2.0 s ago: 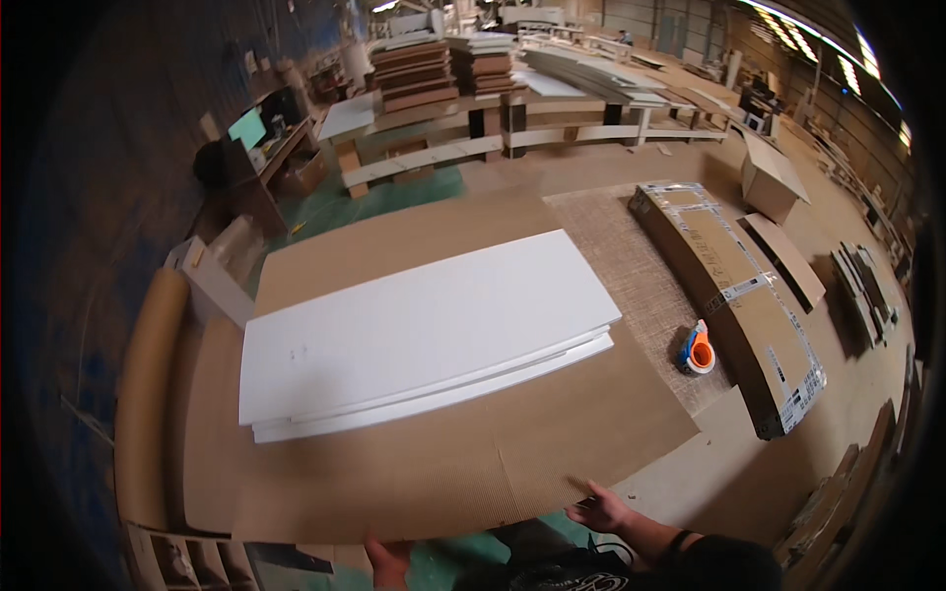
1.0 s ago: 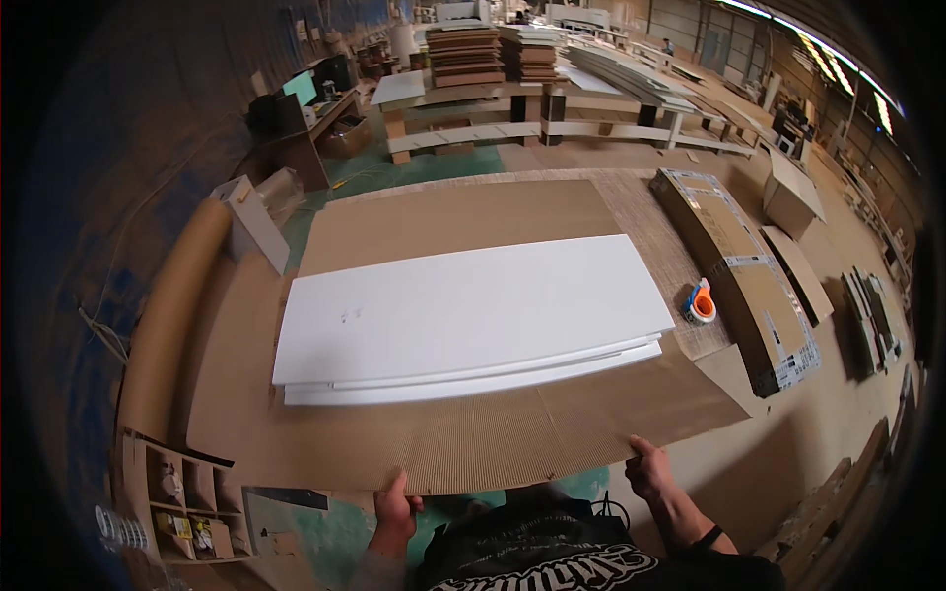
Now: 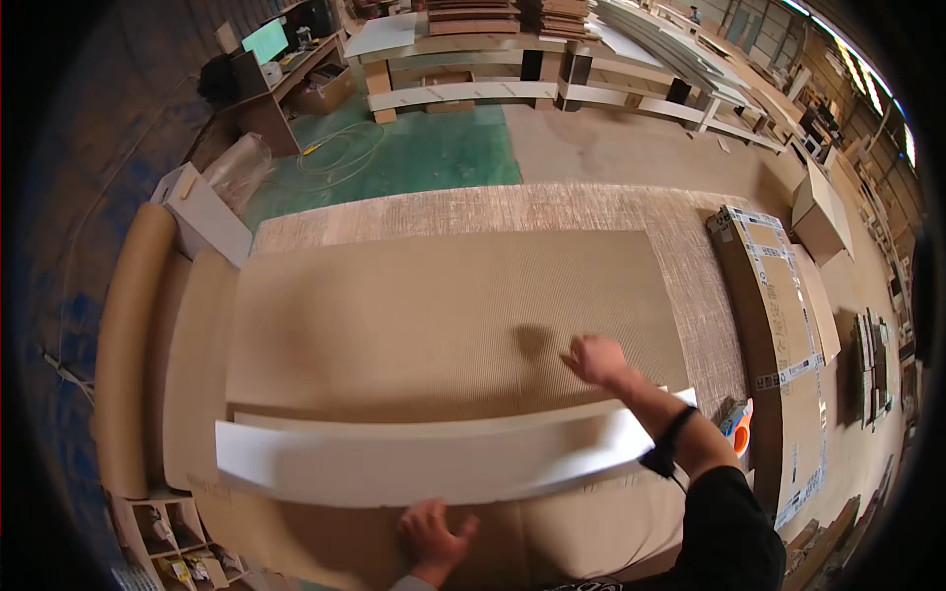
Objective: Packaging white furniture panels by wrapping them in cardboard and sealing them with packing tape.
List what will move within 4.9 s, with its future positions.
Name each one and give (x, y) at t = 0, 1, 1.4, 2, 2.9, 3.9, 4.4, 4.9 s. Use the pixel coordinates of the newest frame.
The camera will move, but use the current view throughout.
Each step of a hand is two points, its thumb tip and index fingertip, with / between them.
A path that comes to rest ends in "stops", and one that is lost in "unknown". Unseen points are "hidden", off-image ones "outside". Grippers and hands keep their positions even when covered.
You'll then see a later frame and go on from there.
brown cardboard wrapping sheet: (451, 384) (404, 385) (456, 463) (474, 479) (486, 469) stops
orange and blue tape dispenser: (739, 431) (739, 431) (739, 431) (739, 431) (738, 410) (649, 546) outside outside
left hand: (463, 517)/(433, 504) (502, 510)/(475, 487) (522, 548)/(509, 518) outside/(516, 573) (561, 570)/(586, 534) (578, 554)/(605, 524) (627, 564)/(630, 545) (593, 568)/(590, 572)
right hand: (562, 358)/(578, 355) (605, 407)/(614, 396) (553, 559)/(549, 549) (542, 565)/(541, 551) (722, 412)/(739, 410) (635, 523)/(642, 503) (598, 571)/(604, 557) outside/(605, 590)

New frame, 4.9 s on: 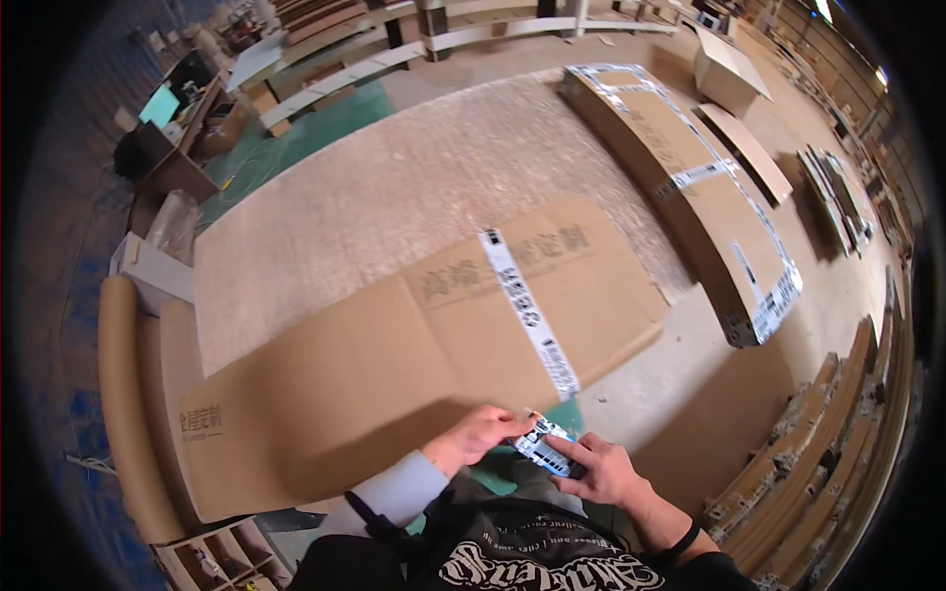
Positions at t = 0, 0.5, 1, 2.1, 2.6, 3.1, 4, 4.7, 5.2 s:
orange and blue tape dispenser: (547, 448) (353, 433) (355, 437) (437, 518) (416, 587) (216, 409) (315, 547) (295, 556) (304, 511)
left hand: (525, 419)/(529, 427) (350, 304)/(346, 309) (349, 305)/(347, 315) (435, 504)/(440, 477) (353, 527)/(348, 489) (281, 508)/(261, 475) (321, 519)/(325, 500) (303, 524)/(315, 526) (240, 511)/(240, 519)
right hand: (556, 486)/(549, 440) (371, 478)/(380, 434) (368, 476)/(383, 433) (433, 502)/(442, 482) (439, 573)/(443, 550) (223, 387)/(240, 376) (321, 529)/(337, 518) (357, 565)/(312, 541) (357, 522)/(326, 504)

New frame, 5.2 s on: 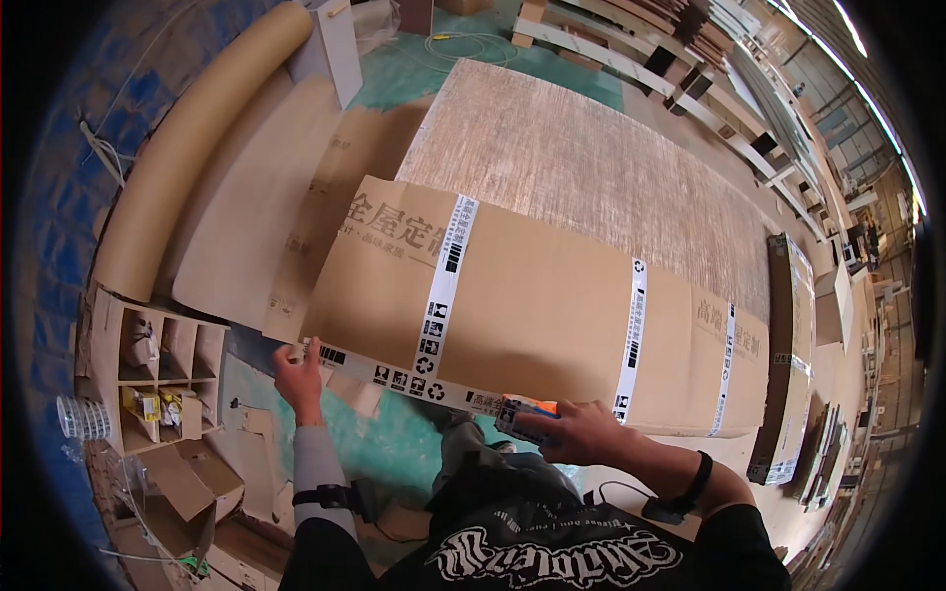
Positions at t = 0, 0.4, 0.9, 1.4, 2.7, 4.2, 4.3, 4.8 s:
brown cardboard wrapping sheet: (599, 328) (599, 328) (599, 328) (599, 328) (599, 328) (600, 340) (604, 336) (592, 287)
orange and blue tape dispenser: (529, 418) (516, 420) (509, 430) (490, 433) (736, 432) (608, 457) stops
left hand: (304, 341)/(289, 349) (433, 366)/(392, 334) (312, 327)/(296, 335) (350, 329)/(314, 328) (707, 426)/(702, 391) (567, 392)/(527, 407) (565, 400)/(521, 415) (556, 309)/(505, 287)
right hand: (547, 451)/(522, 417) (532, 448)/(513, 414) (533, 450)/(513, 416) (528, 446)/(506, 422) (749, 446)/(738, 430) (723, 306)/(723, 308) (724, 307)/(725, 314) (724, 395)/(717, 412)

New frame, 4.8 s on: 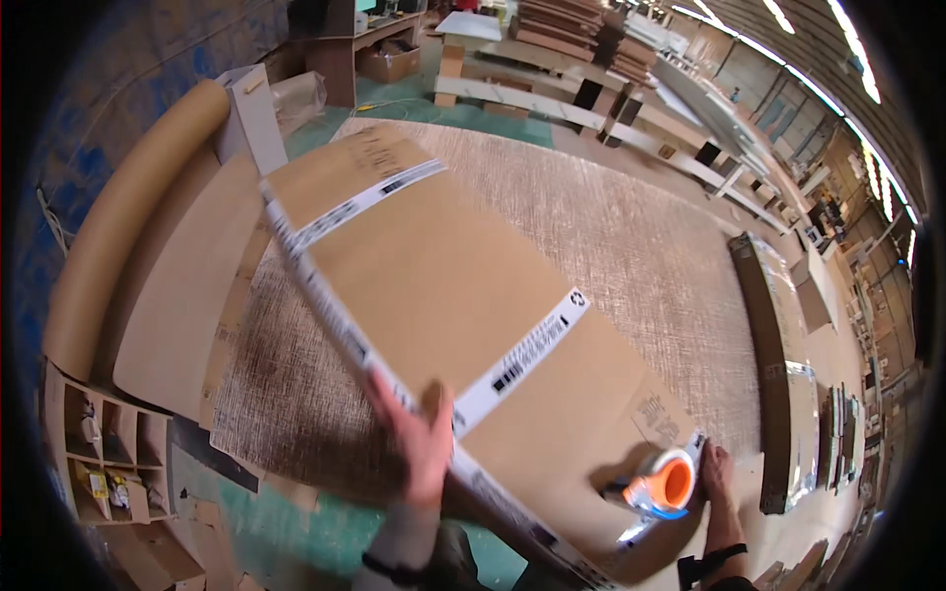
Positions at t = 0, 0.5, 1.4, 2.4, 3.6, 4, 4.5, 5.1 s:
brown cardboard wrapping sheet: (495, 355) (481, 333) (466, 399) (458, 379) (468, 383) (475, 378) stops
orange and blue tape dispenser: (661, 485) (661, 485) (661, 485) (661, 485) (661, 485) (488, 495) (561, 494) outside
left hand: (443, 392)/(373, 371) (415, 533)/(374, 487) outside outside/(335, 573) outside outside outside outside
right hand: (710, 440)/(706, 459) (594, 560)/(610, 556) outside outside/(540, 588) outside (459, 579)/(494, 535) (568, 533)/(577, 518) outside

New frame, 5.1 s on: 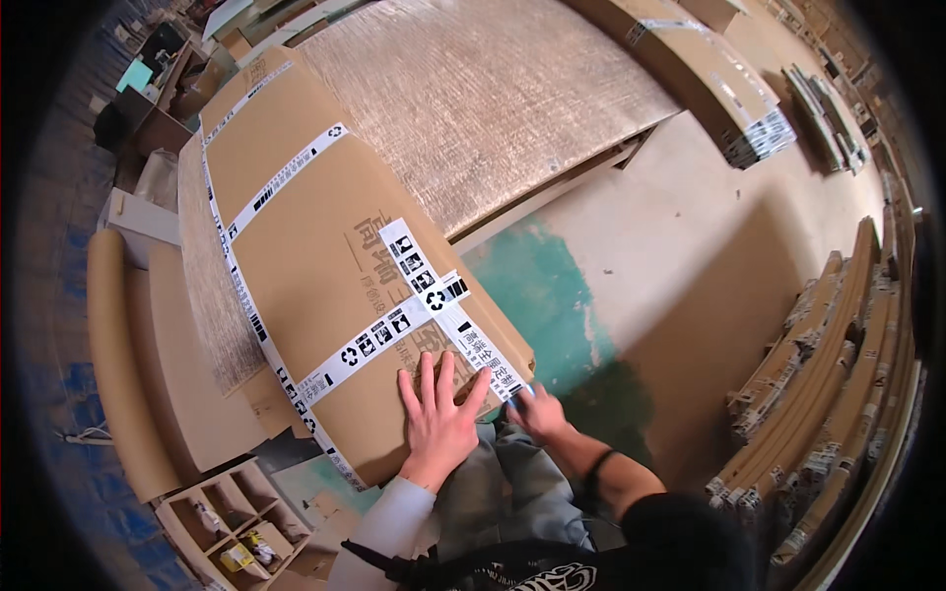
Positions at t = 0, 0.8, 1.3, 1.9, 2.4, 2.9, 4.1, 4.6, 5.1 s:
orange and blue tape dispenser: (520, 402) (307, 394) (404, 488) (497, 472) (576, 450) (502, 417) (444, 544) (377, 512) (399, 460)
left hand: (474, 412)/(495, 369) (398, 457)/(405, 440) (396, 455)/(380, 430) (381, 468)/(384, 443) (572, 410)/(557, 421) (503, 321)/(493, 298) (304, 390)/(332, 381) (362, 493)/(386, 490) (378, 422)/(384, 402)
right hand: (515, 410)/(518, 380) (310, 394)/(316, 343) (408, 505)/(414, 468) (378, 420)/(382, 396) (549, 480)/(578, 443) (511, 416)/(523, 383) (444, 541)/(433, 509) (444, 522)/(376, 508) (459, 467)/(402, 452)

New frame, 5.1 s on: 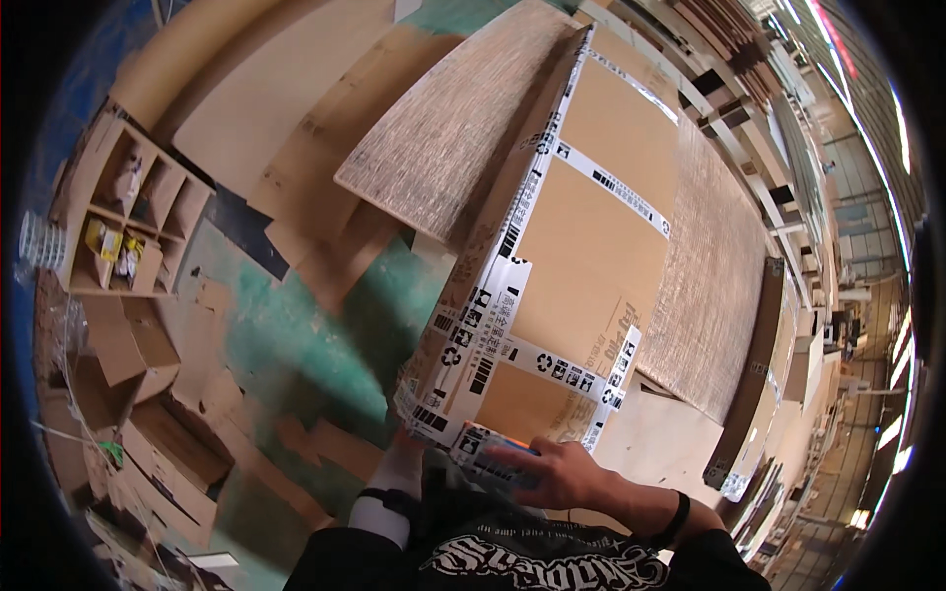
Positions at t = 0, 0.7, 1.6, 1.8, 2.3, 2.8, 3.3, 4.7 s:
brown cardboard wrapping sheet: (591, 222) (591, 222) (591, 222) (591, 222) (591, 222) (591, 222) (591, 222) (622, 270)
orange and blue tape dispenser: (495, 460) (598, 461) (506, 468) (499, 450) (614, 476) (600, 468) (608, 489) hidden
left hand: (415, 367)/(436, 359) (484, 409)/(496, 398) (470, 453)/(453, 435) (521, 473)/(514, 452) (569, 452)/(549, 422) (560, 450)/(567, 425) (425, 379)/(383, 357) (650, 438)/(644, 439)
right hand: (518, 495)/(493, 451) (604, 478)/(602, 447) (579, 434)/(588, 392) (508, 483)/(499, 436) (617, 497)/(609, 468) (591, 466)/(586, 445) (606, 478)/(613, 467) (617, 535)/(611, 538)

